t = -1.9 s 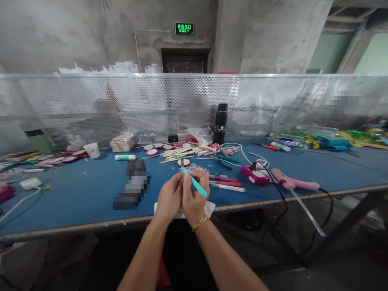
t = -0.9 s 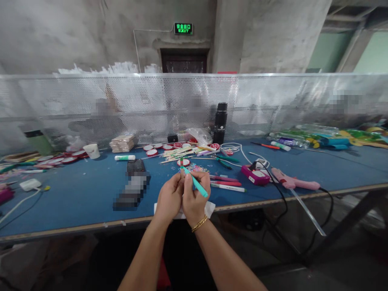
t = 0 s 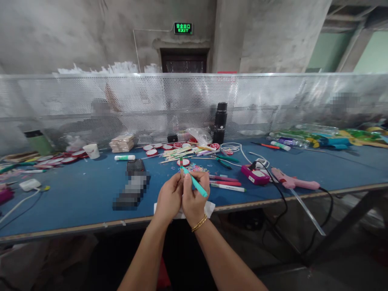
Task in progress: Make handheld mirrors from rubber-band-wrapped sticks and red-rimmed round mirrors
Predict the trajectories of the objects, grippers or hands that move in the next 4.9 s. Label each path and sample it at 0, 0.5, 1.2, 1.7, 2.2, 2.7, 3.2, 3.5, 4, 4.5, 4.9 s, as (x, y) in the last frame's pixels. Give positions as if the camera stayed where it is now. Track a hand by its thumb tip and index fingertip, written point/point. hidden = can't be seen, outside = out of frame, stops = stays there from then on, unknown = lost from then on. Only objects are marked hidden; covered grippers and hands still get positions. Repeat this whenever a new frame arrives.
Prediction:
right hand: (189, 175)/(189, 176) (190, 175)/(189, 177) (190, 175)/(189, 177) (189, 176)/(189, 178) (188, 176)/(188, 177) (190, 176)/(190, 178) (188, 177)/(188, 179) (188, 176)/(188, 178) (191, 174)/(191, 172) (188, 174)/(191, 168) (185, 172)/(191, 166)

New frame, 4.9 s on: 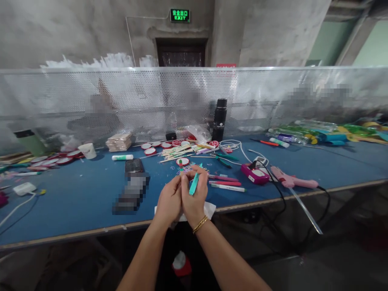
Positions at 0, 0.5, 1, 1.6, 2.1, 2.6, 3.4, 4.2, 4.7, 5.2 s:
wooden stick with red and green stripes: (181, 171) (183, 171) (183, 172) (181, 172) (176, 165) (185, 170) (186, 170) (180, 173) stops
left hand: (185, 180)/(191, 181) (186, 181)/(193, 180) (186, 181)/(193, 181) (176, 177)/(181, 176) (169, 164)/(170, 166) (185, 173)/(191, 176) (190, 179)/(196, 174) (186, 181)/(185, 187) stops
right hand: (185, 175)/(191, 168) (185, 175)/(191, 170) (186, 176)/(192, 171) (188, 176)/(192, 172) (188, 176)/(191, 172) (188, 175)/(193, 172) (191, 173)/(195, 169) (191, 178)/(192, 178) (191, 180)/(190, 182) (190, 180)/(190, 182)

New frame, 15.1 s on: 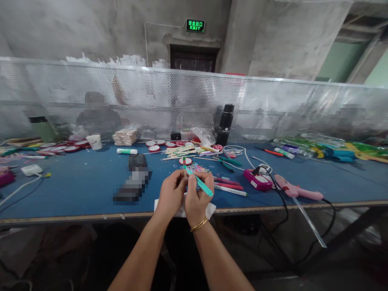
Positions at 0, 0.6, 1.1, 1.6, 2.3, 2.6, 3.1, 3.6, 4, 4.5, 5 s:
right hand: (194, 175)/(193, 177) (196, 174)/(195, 177) (195, 174)/(194, 177) (194, 175)/(193, 177) (194, 175)/(193, 177) (195, 175)/(194, 177) (201, 173)/(198, 168) (192, 172)/(195, 170) (193, 172)/(199, 169) (194, 172)/(199, 170) (192, 172)/(196, 171)

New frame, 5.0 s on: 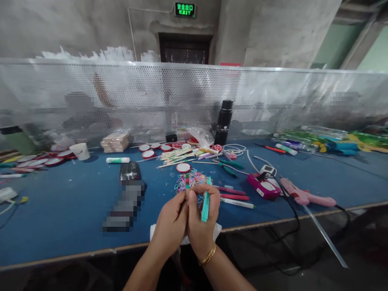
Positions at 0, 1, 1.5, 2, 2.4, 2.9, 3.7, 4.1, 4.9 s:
teal marker pen: (207, 202) (206, 197) (206, 193) (229, 200) (204, 210) (209, 203) (210, 202) (208, 205) (207, 205)
wooden stick with red and green stripes: (187, 187) (188, 188) (187, 178) (187, 184) (183, 185) (185, 184) stops
left hand: (190, 198)/(196, 199) (195, 194)/(200, 196) (194, 185)/(199, 189) (193, 192)/(196, 198) (191, 193)/(189, 203) (193, 195)/(191, 207) (193, 194)/(192, 206) (194, 195)/(195, 204) (194, 195)/(190, 207)
right hand: (193, 192)/(197, 190) (197, 189)/(201, 183) (197, 184)/(202, 178) (223, 191)/(218, 183) (195, 205)/(194, 196) (202, 193)/(201, 196) (204, 192)/(201, 195) (201, 194)/(200, 197) (199, 194)/(198, 196)

